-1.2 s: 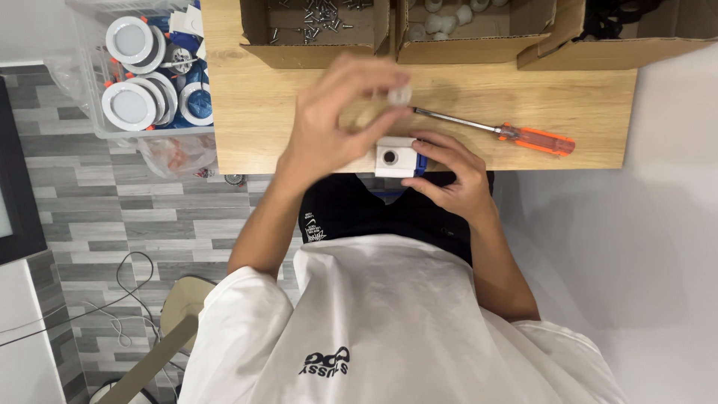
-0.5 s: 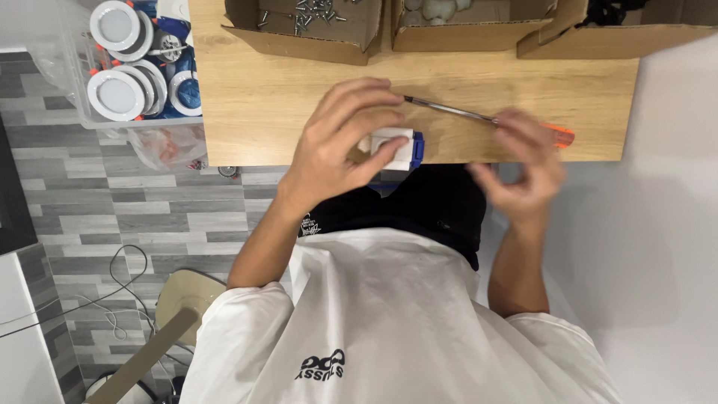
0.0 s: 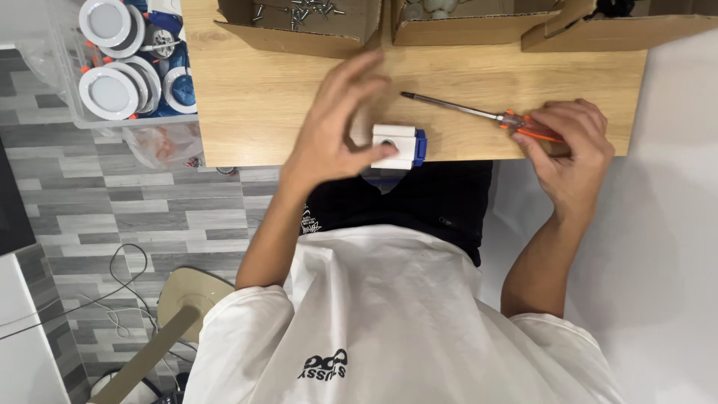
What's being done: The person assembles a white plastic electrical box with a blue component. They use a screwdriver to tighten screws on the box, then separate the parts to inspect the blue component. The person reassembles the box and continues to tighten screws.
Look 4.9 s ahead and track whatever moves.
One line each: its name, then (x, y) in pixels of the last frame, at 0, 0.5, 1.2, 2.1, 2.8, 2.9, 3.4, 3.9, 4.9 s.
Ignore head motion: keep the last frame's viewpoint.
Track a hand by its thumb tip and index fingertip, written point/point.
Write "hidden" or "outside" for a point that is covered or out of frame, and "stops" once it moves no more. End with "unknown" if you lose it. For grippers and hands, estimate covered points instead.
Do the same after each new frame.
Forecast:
orange-handled screwdriver: (494, 117) (540, 161) (520, 170) stops
left hand: (398, 155)/(390, 81) (425, 179)/(414, 129) (421, 167)/(413, 134) stops
right hand: (514, 128)/(534, 117) (593, 175)/(607, 162) (567, 179)/(583, 167) (562, 177)/(557, 167) (565, 170)/(563, 161) (563, 179)/(568, 164) (567, 166)/(561, 163) (571, 157)/(557, 162) (552, 193)/(570, 165)

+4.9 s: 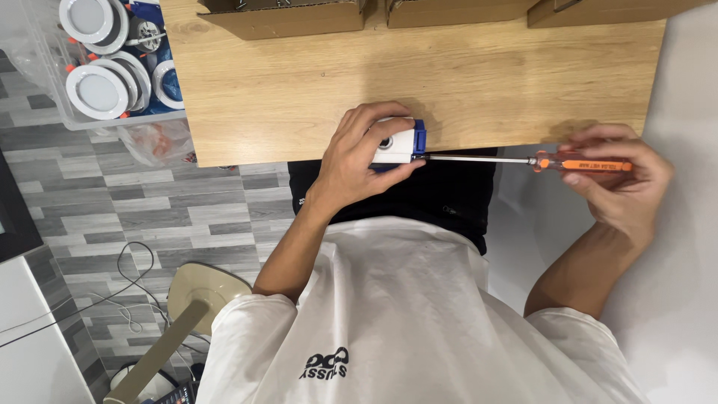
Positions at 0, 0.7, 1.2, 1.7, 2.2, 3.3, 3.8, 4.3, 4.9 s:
orange-handled screwdriver: (527, 160) (528, 162) (529, 164) (527, 166) (528, 166) (531, 166) (545, 171) (554, 152) (556, 135)
small metal screw: hidden hidden hidden (413, 159) (414, 158) (414, 157) (428, 161) hidden hidden
left hand: (423, 160)/(411, 123) (423, 159)/(412, 122) (423, 160)/(411, 123) (414, 161)/(409, 126) (414, 159)/(408, 126) (413, 159)/(407, 126) (428, 157)/(425, 156) outside (429, 161)/(414, 112)
right hand: (565, 180)/(584, 149) (588, 165)/(579, 145) (574, 186)/(589, 156) (566, 179)/(588, 166) (575, 170)/(584, 160) (571, 180)/(588, 163) (592, 187)/(608, 175) (607, 173)/(621, 163) (630, 161)/(632, 140)

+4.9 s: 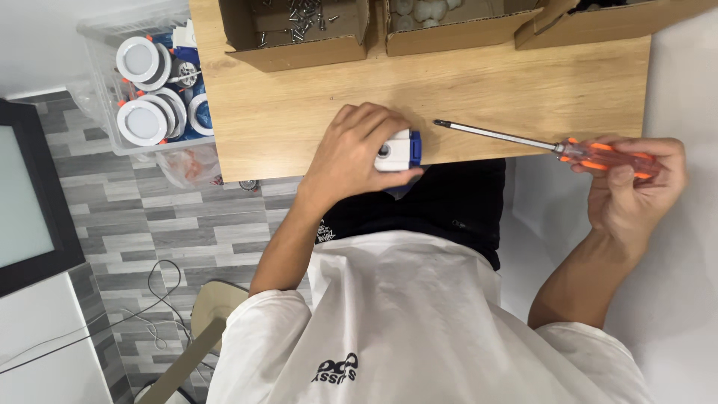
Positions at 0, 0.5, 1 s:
white electrical box with blue component: (396, 150) (391, 132) (391, 134)
orange-handled screwdriver: (549, 145) (529, 154) (518, 157)
left hand: (424, 170)/(408, 126) (420, 150)/(405, 124) (421, 156)/(408, 127)
right hand: (620, 166)/(624, 147) (596, 168)/(597, 153) (584, 167)/(583, 152)

